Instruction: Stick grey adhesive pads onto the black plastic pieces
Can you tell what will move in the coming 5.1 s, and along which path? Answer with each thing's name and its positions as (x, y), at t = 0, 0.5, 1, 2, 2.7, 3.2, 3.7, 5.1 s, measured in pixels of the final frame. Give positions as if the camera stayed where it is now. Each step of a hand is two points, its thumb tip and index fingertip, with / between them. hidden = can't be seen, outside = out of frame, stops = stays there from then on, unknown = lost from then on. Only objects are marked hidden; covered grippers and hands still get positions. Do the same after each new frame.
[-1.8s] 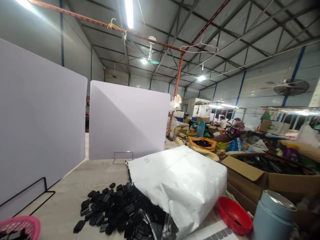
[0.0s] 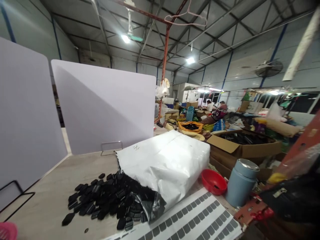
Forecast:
black plastic piece: hidden hidden hidden hidden hidden (122, 239) outside outside

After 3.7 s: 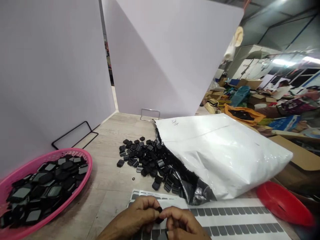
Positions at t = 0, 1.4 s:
black plastic piece: (158, 215) outside
grey adhesive pad: (163, 235) (177, 235)
left hand: (158, 213)/(158, 214) outside/(180, 231)
right hand: (170, 236)/(160, 218) outside/(181, 239)

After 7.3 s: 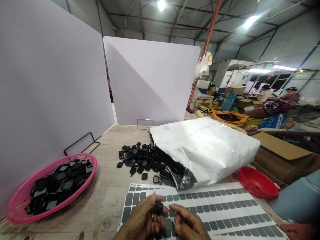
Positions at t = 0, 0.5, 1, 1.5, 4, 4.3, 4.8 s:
black plastic piece: (158, 208) (165, 212) (164, 213) (163, 217) hidden hidden hidden
grey adhesive pad: (169, 225) (166, 210) (164, 212) hidden hidden hidden hidden
black plastic piece: hidden hidden hidden hidden (135, 167) (150, 204) (157, 203)
left hand: (158, 194)/(162, 198) (170, 224)/(168, 206) (167, 225)/(167, 206) (163, 207)/(162, 210) (136, 168)/(137, 173) (154, 193)/(152, 196) (162, 214)/(159, 201)
right hand: (175, 222)/(168, 208) (176, 214)/(170, 214) (174, 218)/(167, 218) (171, 219)/(166, 222) unknown

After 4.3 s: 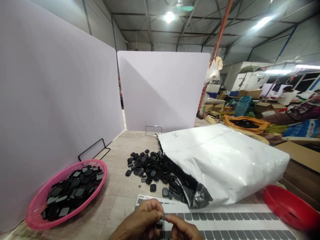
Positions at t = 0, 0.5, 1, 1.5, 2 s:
black plastic piece: (160, 222) (167, 222) (168, 224) stops
grey adhesive pad: hidden hidden (175, 233) (170, 224) (169, 224)
left hand: (164, 209)/(161, 212) (173, 237)/(170, 219) (175, 238)/(170, 221) stops

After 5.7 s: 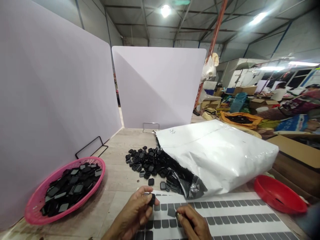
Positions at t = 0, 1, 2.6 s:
black plastic piece: (152, 199) (168, 216) hidden
left hand: (153, 194)/(151, 191) (172, 225)/(168, 211) (129, 204)/(131, 189)
right hand: (180, 213)/(177, 219) (180, 220)/(174, 221) (168, 209)/(163, 213)

